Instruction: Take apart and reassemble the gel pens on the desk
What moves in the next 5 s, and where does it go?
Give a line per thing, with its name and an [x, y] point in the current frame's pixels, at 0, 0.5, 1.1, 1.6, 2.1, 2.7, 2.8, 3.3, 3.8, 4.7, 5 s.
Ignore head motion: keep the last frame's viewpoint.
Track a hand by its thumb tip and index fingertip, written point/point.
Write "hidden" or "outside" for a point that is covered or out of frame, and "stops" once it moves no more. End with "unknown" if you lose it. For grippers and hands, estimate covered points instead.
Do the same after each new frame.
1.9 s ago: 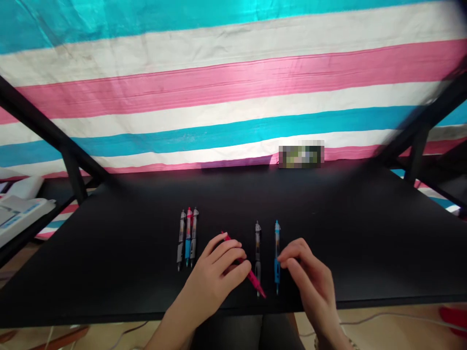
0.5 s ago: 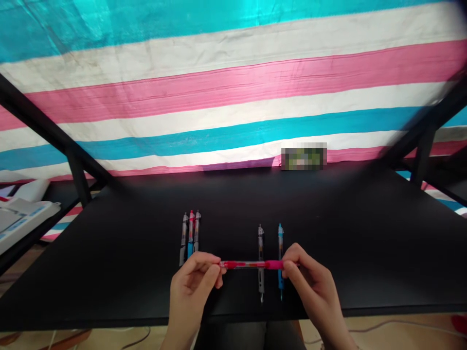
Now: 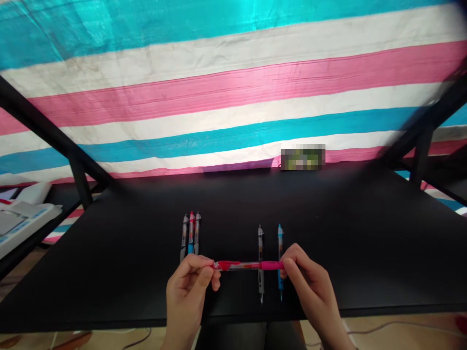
pink gel pen: [252, 265] [253, 263] [253, 266] [252, 263] [244, 262] [247, 264] [245, 254] [249, 262] [253, 270] stops
left hand: [211, 264]/[212, 269] [212, 264]/[212, 269] [211, 266]/[212, 271] [207, 263]/[207, 269] [200, 263]/[199, 267] [204, 264]/[203, 269] [205, 262]/[203, 269] [204, 263]/[203, 265] [210, 265]/[212, 271] [209, 263]/[210, 268] [209, 263]/[209, 268]
right hand: [285, 259]/[288, 285] [288, 262]/[285, 274] [288, 259]/[290, 285] [292, 261]/[289, 269] [310, 259]/[309, 256] [310, 262]/[307, 260] [303, 264]/[301, 263] [294, 264]/[293, 265] [285, 265]/[281, 283] [289, 266]/[281, 281] [283, 264]/[283, 276]

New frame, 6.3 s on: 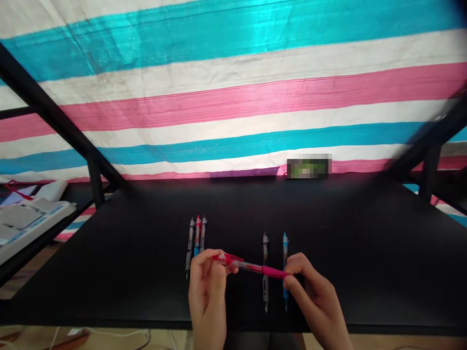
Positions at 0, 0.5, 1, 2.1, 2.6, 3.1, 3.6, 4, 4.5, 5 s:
pink gel pen: [255, 267] [235, 264] [209, 241] [211, 242] [210, 238] [208, 235] [209, 240] [208, 251] [208, 246] [208, 246]
gray gel pen: [266, 268] [266, 268] [266, 268] [266, 268] [266, 268] [266, 268] [266, 268] [266, 268] [266, 268] [262, 278]
left hand: [219, 261]/[219, 254] [223, 248]/[203, 231] [208, 217]/[196, 200] [213, 220]/[201, 208] [211, 218]/[199, 204] [208, 217]/[197, 206] [212, 222]/[212, 208] [208, 225]/[212, 222] [215, 226]/[226, 215] [255, 267]/[266, 273]
right hand: [283, 272]/[286, 286] [290, 276]/[288, 286] [289, 275]/[287, 287] [292, 274]/[289, 286] [292, 275]/[290, 287] [293, 278]/[293, 288] [295, 277]/[294, 290] [293, 276]/[297, 291] [298, 268]/[299, 287] [300, 263]/[298, 280]

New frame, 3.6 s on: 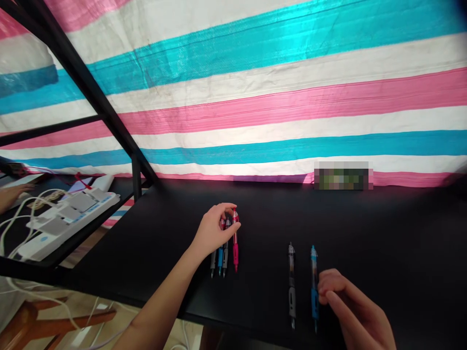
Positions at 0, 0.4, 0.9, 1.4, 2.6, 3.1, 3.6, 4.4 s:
pink gel pen: [236, 240] [233, 250] [237, 245] stops
gray gel pen: [292, 285] [292, 285] [292, 285] [288, 288] [287, 275] stops
left hand: [238, 222]/[238, 209] [233, 225]/[236, 222] [243, 227]/[254, 217] [282, 274]/[293, 282] [270, 268]/[286, 273] [263, 268]/[276, 267] [254, 273]/[254, 271] [253, 271]/[251, 270]
right hand: [328, 292]/[327, 306] [327, 291]/[330, 308] [332, 284]/[333, 304] [335, 278]/[332, 296] [325, 274]/[324, 303] [313, 280]/[309, 276] [327, 278]/[333, 313] [331, 281]/[320, 291]

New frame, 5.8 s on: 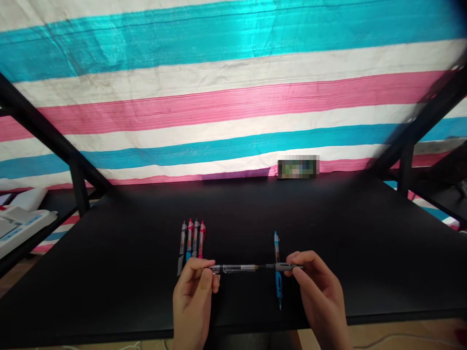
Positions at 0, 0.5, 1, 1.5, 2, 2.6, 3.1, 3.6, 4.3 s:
gray gel pen: [253, 267] [246, 272] [249, 272] [252, 268] [254, 273] [248, 269] [247, 269] [244, 270] [250, 275]
left hand: [210, 265]/[213, 266] [203, 268]/[206, 272] [206, 267]/[208, 272] [215, 266]/[217, 269] [216, 269]/[219, 270] [212, 266]/[215, 269] [210, 265]/[214, 266] [208, 264]/[211, 265] [212, 268]/[214, 268]
right hand: [293, 267]/[292, 265] [308, 267]/[307, 268] [307, 267]/[306, 268] [278, 267]/[276, 270] [284, 263]/[287, 289] [277, 268]/[277, 275] [278, 268]/[275, 274] [275, 271]/[273, 278] [281, 267]/[289, 297]

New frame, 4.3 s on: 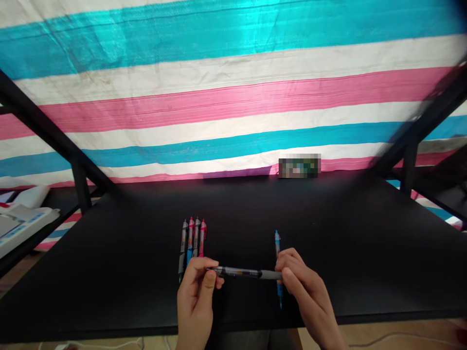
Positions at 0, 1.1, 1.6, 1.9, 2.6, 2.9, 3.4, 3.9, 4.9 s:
gray gel pen: [250, 273] [234, 256] [201, 234] [198, 229] [201, 239] [204, 235] [206, 250] stops
blue gel pen: [279, 269] [279, 269] [279, 269] [279, 269] [279, 269] [279, 269] [279, 269] [279, 269] [249, 274]
left hand: [213, 266]/[215, 266] [224, 243]/[199, 226] [206, 208]/[196, 194] [202, 209]/[192, 195] [209, 216]/[200, 206] [208, 215]/[203, 200] [219, 224]/[212, 223] [221, 222]/[220, 219] [226, 272]/[242, 271]
right hand: [281, 265]/[289, 295] [294, 265]/[282, 267] [288, 265]/[280, 272] [287, 267]/[282, 273] [287, 267]/[281, 272] [288, 267]/[282, 272] [286, 266]/[281, 272] [292, 263]/[288, 272] [280, 265]/[286, 297]

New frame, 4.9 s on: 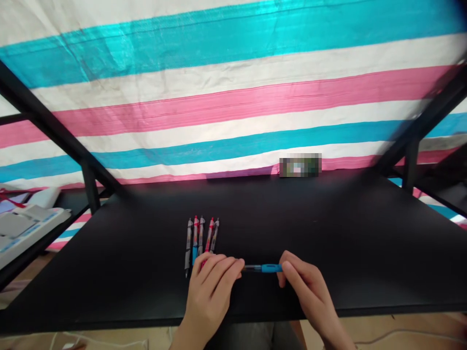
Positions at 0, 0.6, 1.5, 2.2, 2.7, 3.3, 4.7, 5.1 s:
left hand: [231, 266]/[246, 265] [225, 272]/[238, 279] [216, 273]/[218, 272] [212, 273]/[216, 269] stops
right hand: [282, 260]/[288, 290] [269, 268]/[271, 290] [274, 268]/[277, 283] [279, 265]/[282, 285] [280, 265]/[278, 283] [284, 267]/[285, 266] [280, 272]/[278, 272] [279, 276]/[278, 263]

